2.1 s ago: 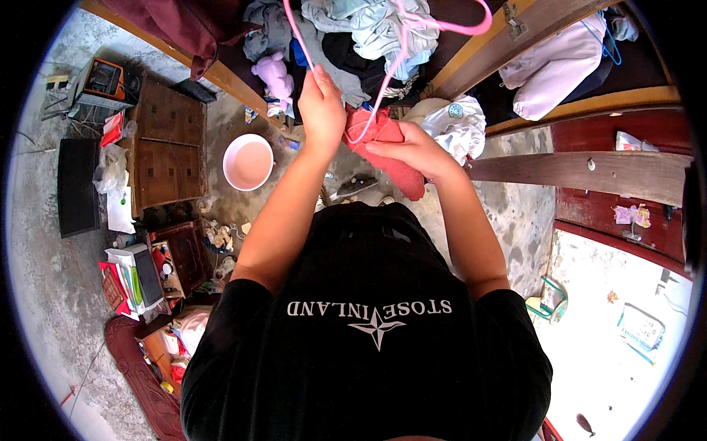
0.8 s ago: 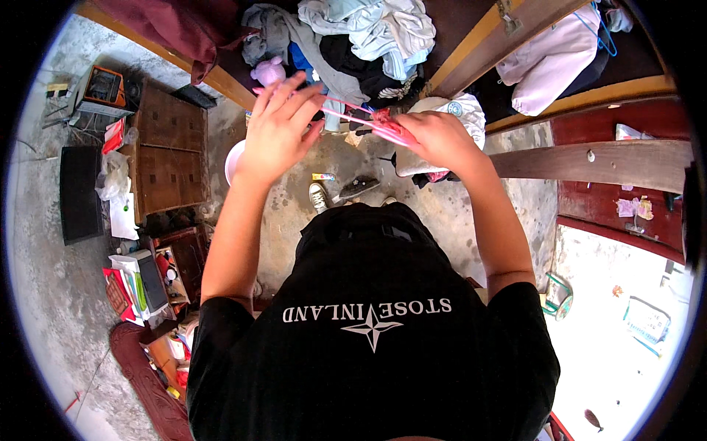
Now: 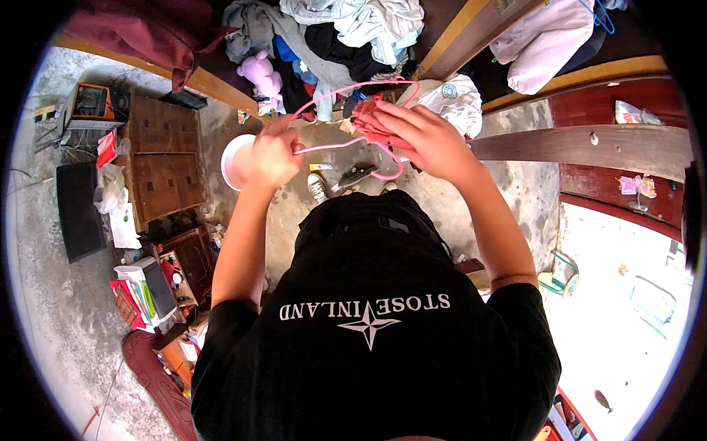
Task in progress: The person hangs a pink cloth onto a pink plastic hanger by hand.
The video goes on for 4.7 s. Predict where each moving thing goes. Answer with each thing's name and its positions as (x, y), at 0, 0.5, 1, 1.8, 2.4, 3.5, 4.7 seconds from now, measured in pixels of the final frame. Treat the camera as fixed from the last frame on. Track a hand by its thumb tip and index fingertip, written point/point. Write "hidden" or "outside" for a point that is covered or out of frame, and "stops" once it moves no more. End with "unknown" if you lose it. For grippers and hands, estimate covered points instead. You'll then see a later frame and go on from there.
pink plastic hanger: (351, 119) (340, 134) (346, 125) (334, 144) (344, 89) (327, 47) (299, 62)
pink-red cloth: (381, 122) (397, 124) (366, 153) (411, 112) (406, 130) (377, 98) (416, 80)
left hand: (296, 145)/(292, 144) (283, 157)/(278, 153) (286, 160)/(286, 153) (277, 167)/(273, 162) (288, 134)/(283, 122) (344, 107)/(354, 116) (295, 119)/(314, 103)
right hand: (400, 141)/(385, 113) (414, 140)/(396, 118) (389, 170)/(367, 144) (437, 137)/(420, 109) (404, 118)/(396, 108) (379, 90)/(380, 81) (414, 64)/(412, 50)

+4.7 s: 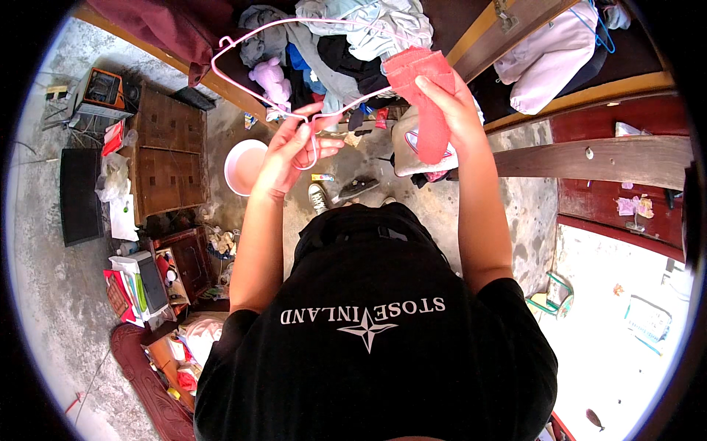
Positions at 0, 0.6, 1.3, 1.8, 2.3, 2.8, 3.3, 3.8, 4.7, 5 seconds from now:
pink plastic hanger: (315, 68) (319, 80) (329, 72) (323, 75) (314, 92) (374, 105) (363, 94) (353, 62) (308, 76) (303, 69)
pink-red cloth: (423, 94) (420, 101) (384, 124) (423, 105) (438, 97) (396, 105) (382, 89) (341, 111) (398, 116) (414, 143)
left hand: (306, 122)/(325, 109) (319, 121)/(327, 114) (318, 111)/(341, 116) (308, 114)/(338, 122) (336, 139)/(340, 128) (346, 143)/(345, 128) (344, 133)/(338, 136) (351, 135)/(351, 113) (303, 139)/(317, 122) (296, 135)/(303, 123)
right hand: (423, 79)/(422, 66) (417, 89)/(419, 80) (375, 116)/(367, 112) (417, 96)/(414, 91) (438, 92)/(438, 86) (393, 101)/(393, 86) (377, 109)/(385, 76) (360, 135)/(350, 103) (421, 134)/(404, 114) (427, 151)/(420, 134)

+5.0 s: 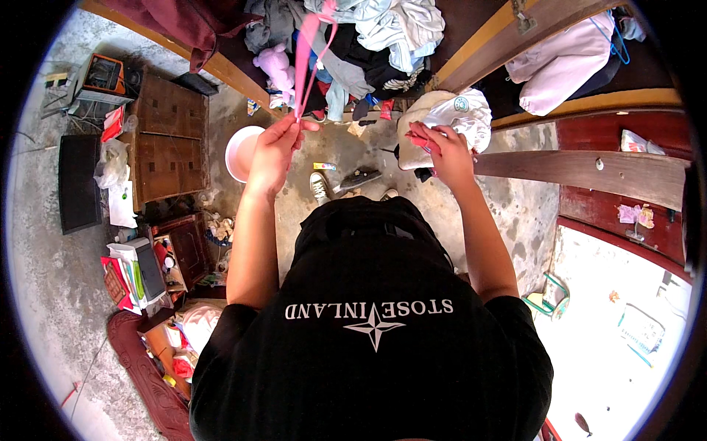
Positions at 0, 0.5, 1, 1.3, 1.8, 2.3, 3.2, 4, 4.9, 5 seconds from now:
pink plastic hanger: (309, 57) (340, 77) (333, 94) (338, 77) (331, 61) (342, 57) (335, 65) (336, 63) (324, 68) (324, 69)
pink-red cloth: (421, 138) (406, 151) (398, 135) (396, 132) (382, 114) (379, 120) (430, 97) (394, 91) (445, 82) (438, 81)
left hand: (300, 125)/(308, 113) (335, 119)/(340, 117) (344, 97)/(358, 100) (348, 105)/(361, 105) (328, 100)/(347, 110) (327, 99)/(345, 102) (314, 103)/(334, 119) (321, 98)/(341, 100) (300, 107)/(333, 109) (302, 107)/(334, 109)
right hand: (433, 147)/(427, 129) (413, 146)/(404, 130) (403, 107)/(387, 107) (407, 109)/(390, 104) (375, 111)/(375, 101) (368, 117)/(369, 106) (417, 96)/(420, 86) (405, 119)/(392, 87) (460, 108)/(441, 82) (448, 116)/(429, 88)

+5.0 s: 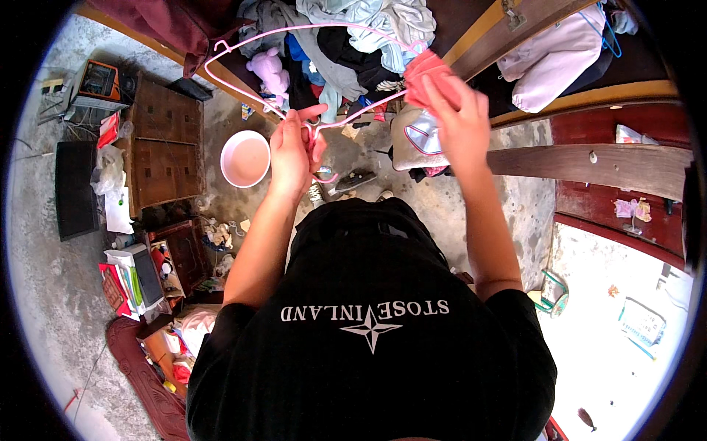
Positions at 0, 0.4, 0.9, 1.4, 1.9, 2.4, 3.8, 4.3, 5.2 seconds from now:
pink plastic hanger: (315, 71) (316, 66) (326, 45) (326, 57) (306, 64) (316, 81) (347, 95) (358, 77) (363, 68)
pink-red cloth: (429, 79) (412, 82) (335, 106) (362, 102) (425, 75) (416, 98) (374, 116) (357, 110) (342, 115)
left hand: (293, 110)/(326, 111) (293, 103)/(328, 106) (294, 85)/(324, 85) (297, 93)/(330, 100) (294, 104)/(323, 115) (339, 131)/(345, 125) (347, 138)/(338, 139) (360, 133)/(353, 131) (336, 128)/(330, 128)
right hand: (440, 114)/(419, 87) (420, 114)/(401, 88) (367, 128)/(339, 109) (386, 118)/(360, 103) (448, 97)/(426, 74) (419, 79)/(416, 75) (371, 97)/(364, 80) (361, 112)/(365, 75) (358, 130)/(343, 102)

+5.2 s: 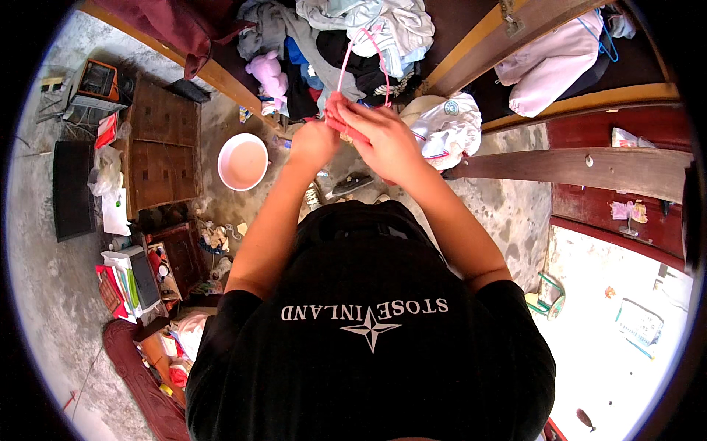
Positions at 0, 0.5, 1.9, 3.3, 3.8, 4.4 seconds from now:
pink plastic hanger: (362, 73) (371, 81) (375, 93) (368, 111) (364, 111) (379, 67)
pink-red cloth: (342, 119) (354, 134) (381, 112) (397, 86) (389, 94) (362, 129)
left hand: (335, 132)/(329, 132) (336, 139)/(332, 137) (337, 147)/(327, 151) (332, 155)/(331, 151) (330, 151)/(332, 144) (334, 126)/(334, 128)
right hand: (357, 134)/(343, 106) (340, 143)/(349, 111) (379, 96)/(388, 81) (391, 72)/(399, 64) (384, 77)/(388, 67) (359, 127)/(354, 111)

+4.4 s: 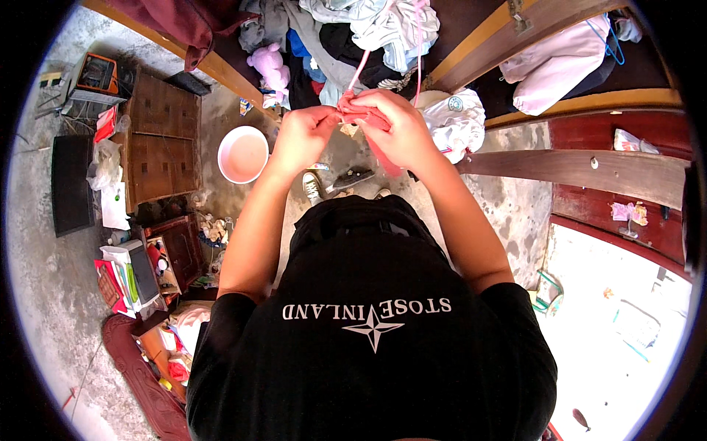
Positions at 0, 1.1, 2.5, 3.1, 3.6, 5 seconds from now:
pink plastic hanger: (384, 61) (332, 56) (424, 177) (410, 156) (394, 116) (358, 97)
pink-red cloth: (367, 123) (406, 106) (416, 128) (425, 126) (427, 129) (413, 138)
left hand: (337, 120)/(338, 122) (301, 120)/(313, 131) (358, 186)/(350, 182) (345, 170)/(341, 164) (326, 141)/(325, 136) (310, 130)/(306, 123)
right hand: (363, 122)/(359, 105) (411, 123)/(403, 111) (421, 104)/(411, 103) (434, 109)/(423, 101) (442, 110)/(425, 104) (419, 118)/(413, 109)

